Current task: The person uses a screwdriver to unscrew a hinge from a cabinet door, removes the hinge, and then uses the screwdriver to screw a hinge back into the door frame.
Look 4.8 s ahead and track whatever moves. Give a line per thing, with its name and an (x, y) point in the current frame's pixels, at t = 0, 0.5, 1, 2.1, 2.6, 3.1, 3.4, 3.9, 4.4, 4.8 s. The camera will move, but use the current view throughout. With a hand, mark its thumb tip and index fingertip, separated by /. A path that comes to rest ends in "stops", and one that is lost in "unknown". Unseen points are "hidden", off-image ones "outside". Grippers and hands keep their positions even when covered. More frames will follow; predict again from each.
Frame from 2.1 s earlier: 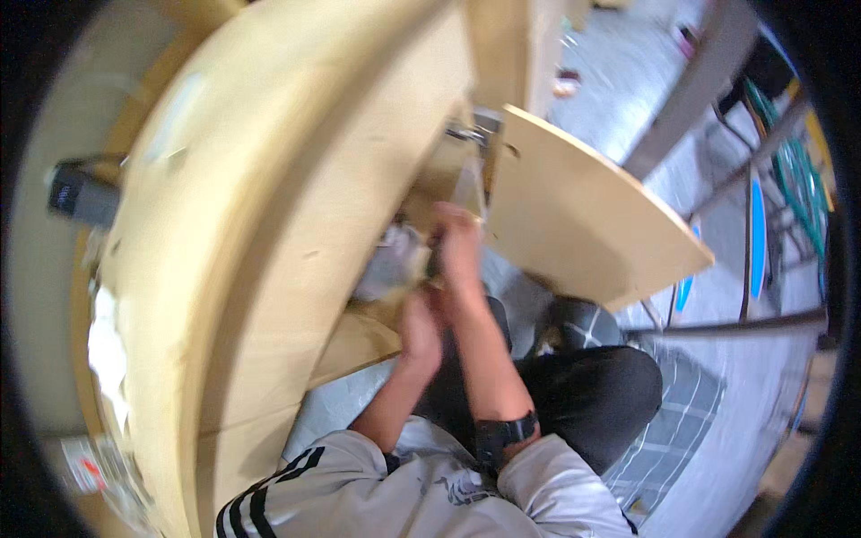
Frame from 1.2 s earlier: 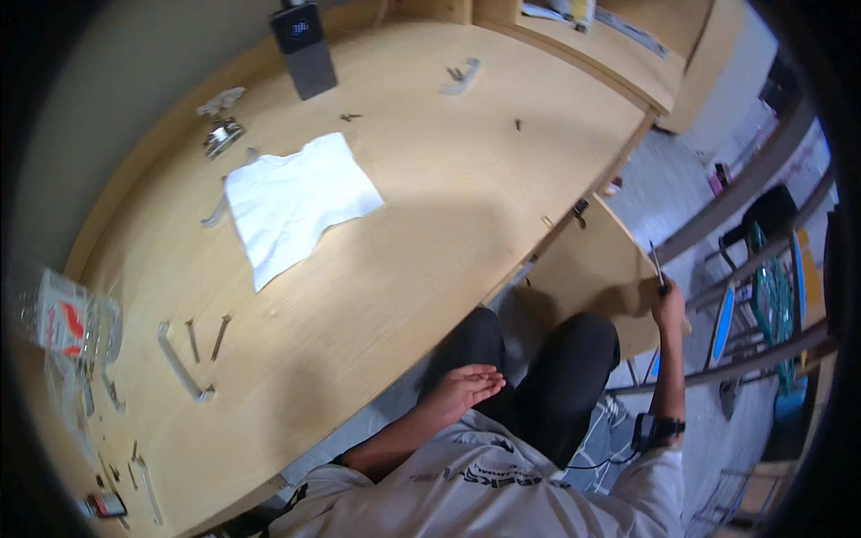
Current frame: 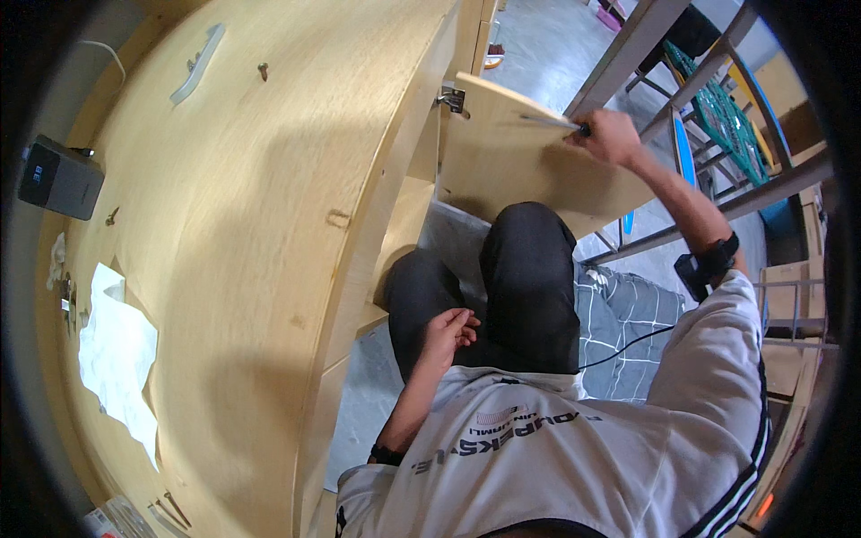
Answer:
green-handled screwdriver: (579, 129) (575, 106) (572, 108) (575, 102) (577, 103) (584, 104) (583, 104) (525, 190) (507, 211) (512, 212)
wooden cabinet door: (531, 159) (535, 150) (530, 149) (534, 149) (531, 142) (533, 140) (532, 136) (540, 129) stops
left hand: (467, 313)/(472, 316) (464, 312)/(469, 314) (446, 164)/(452, 167) (431, 129)/(435, 132) (431, 129)/(434, 129) (435, 134)/(437, 133) (432, 132)/(433, 134) (449, 121)/(455, 123) (448, 148)/(452, 140) (449, 154)/(453, 146)
right hand: (576, 138)/(582, 127) (574, 118)/(580, 105) (574, 121)/(575, 106) (579, 118)/(579, 100) (580, 116)/(576, 99) (586, 117)/(583, 99) (583, 115)/(581, 98) (521, 192)/(508, 196) (507, 228)/(489, 204) (512, 228)/(494, 203)

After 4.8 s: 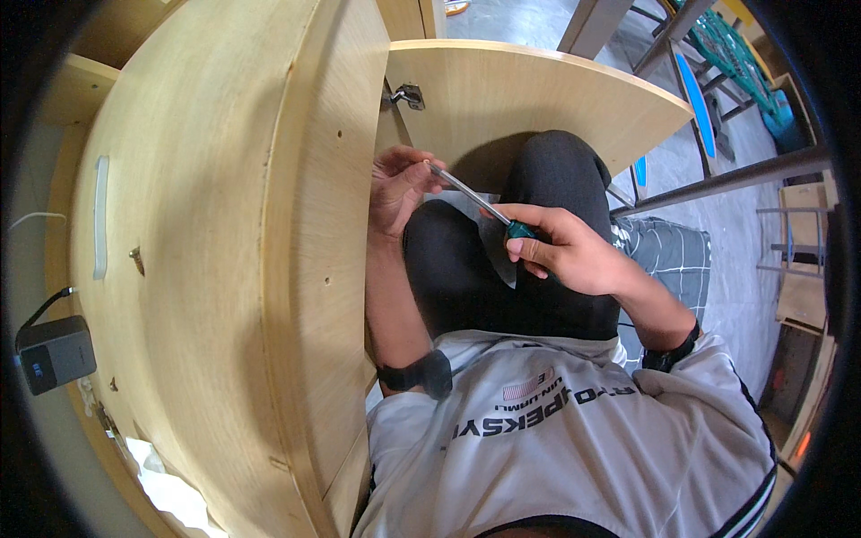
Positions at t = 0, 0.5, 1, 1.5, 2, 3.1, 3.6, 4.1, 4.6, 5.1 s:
green-handled screwdriver: (509, 225) (517, 217) (492, 213) (446, 170) (432, 168) (400, 174) (402, 173) (403, 168) (403, 167) hidden
small metal screw: (428, 164) (442, 175) (438, 164) (416, 101) (414, 96) (413, 85) (413, 85) (413, 85) (413, 85) hidden
left hand: (422, 163)/(424, 153) (436, 174)/(440, 170) (435, 164)/(439, 167) (410, 103)/(425, 105) (407, 97)/(419, 103) (349, 216)/(373, 208) (388, 219)/(389, 214) (383, 208)/(404, 204) (409, 207)/(405, 203) (388, 199)/(407, 197)
right hand: (511, 247)/(486, 215) (534, 237)/(512, 203) (510, 242)/(494, 213) (437, 184)/(427, 171) (421, 181)/(411, 170) (391, 169)/(388, 154) (398, 158)/(379, 156) (401, 153)/(380, 151) (406, 150)/(391, 146) (405, 156)/(391, 151)

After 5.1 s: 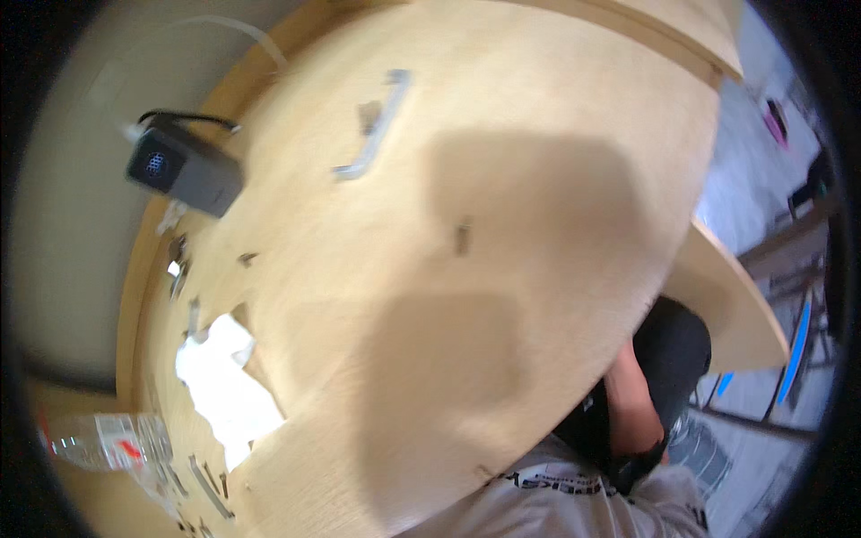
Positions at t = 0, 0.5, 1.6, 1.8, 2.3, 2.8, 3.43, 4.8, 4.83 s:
green-handled screwdriver: hidden hidden (609, 280) (604, 272) hidden hidden hidden (594, 269) (596, 269)
left hand: (572, 287)/(582, 295) (570, 268)/(578, 268) (601, 309)/(600, 286) (593, 297)/(589, 275) (580, 293)/(576, 288) (586, 276)/(584, 272) (587, 301)/(587, 295) stops
right hand: (604, 265)/(596, 251) (760, 272)/(754, 224) (625, 284)/(614, 275) (621, 247)/(603, 260) (614, 253)/(599, 248) (623, 258)/(614, 249) (624, 246)/(608, 244) stops

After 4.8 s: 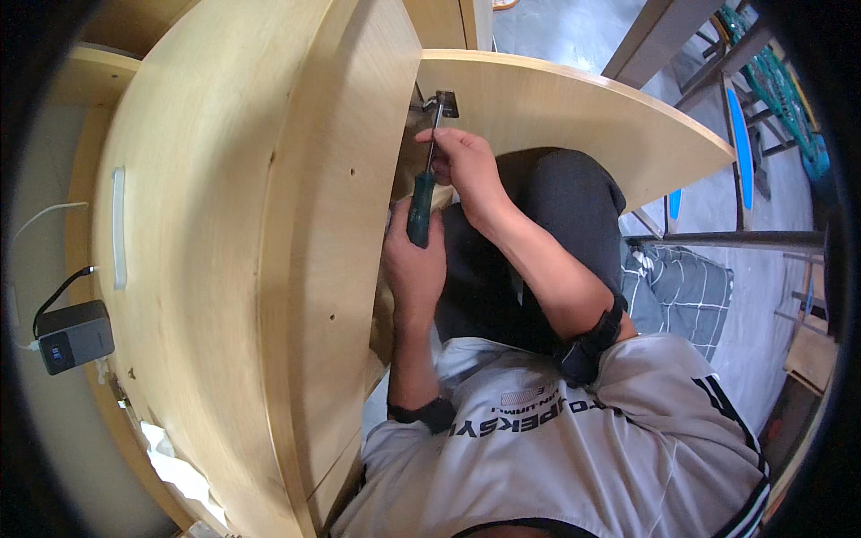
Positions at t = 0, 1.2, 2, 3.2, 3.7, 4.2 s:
green-handled screwdriver: (426, 179) (428, 257) (422, 289) (440, 321) (438, 317) (459, 207)
small metal screw: hidden (424, 173) (426, 192) (468, 224) (454, 232) (455, 136)
left hand: (437, 217)/(440, 213) (446, 274)/(442, 273) (432, 314)/(436, 318) (431, 347)/(443, 354) (430, 339)/(446, 347) (468, 221)/(473, 235)
right hand: (439, 134)/(421, 144) (442, 165)/(436, 153) (449, 183)/(429, 177) (479, 206)/(468, 204) (466, 224)/(460, 224) (455, 140)/(447, 138)

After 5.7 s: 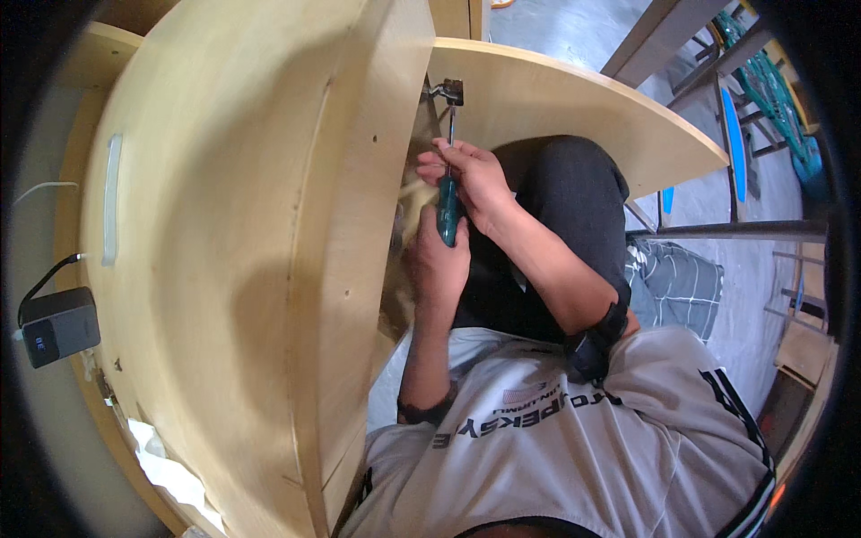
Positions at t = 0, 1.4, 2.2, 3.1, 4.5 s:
left hand: (455, 215)/(461, 216) (428, 217)/(447, 222) (442, 214)/(437, 211) (449, 222)/(458, 214) (447, 210)/(446, 205)

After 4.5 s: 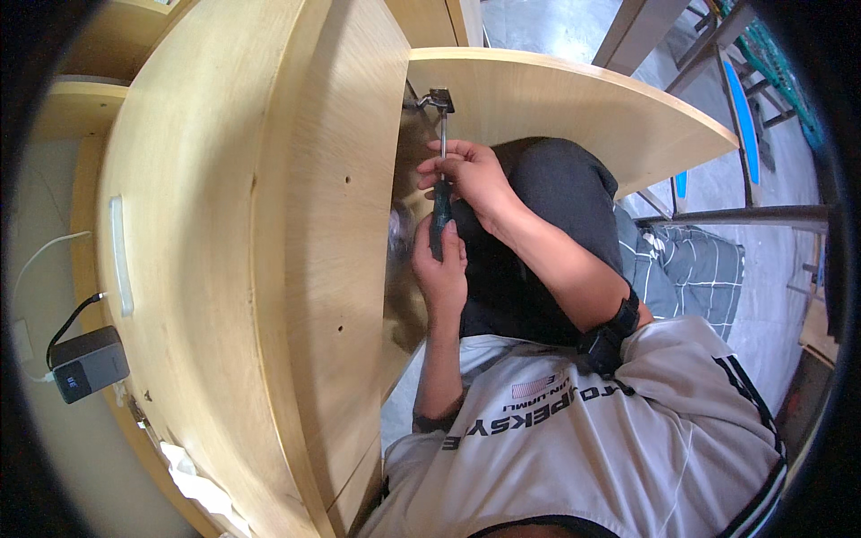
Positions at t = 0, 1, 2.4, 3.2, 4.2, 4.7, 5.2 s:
green-handled screwdriver: (441, 183) (441, 268) (513, 265) (533, 197) stops
wooden cabinet door: (558, 112) (572, 120) (548, 129) stops
metal cabinet hinge: (137, 418) (137, 418) (137, 418) (137, 418) (147, 418) (119, 451) (135, 497)
left hand: (449, 222)/(449, 216) (458, 294)/(458, 305) (537, 312)/(507, 289) (136, 419)/(150, 432) (154, 413)/(152, 416) (137, 446)/(127, 445) (145, 483)/(137, 480)
right hand: (439, 158)/(431, 146) (702, 143)/(721, 133) (498, 250)/(486, 264) (535, 216)/(530, 211) stops

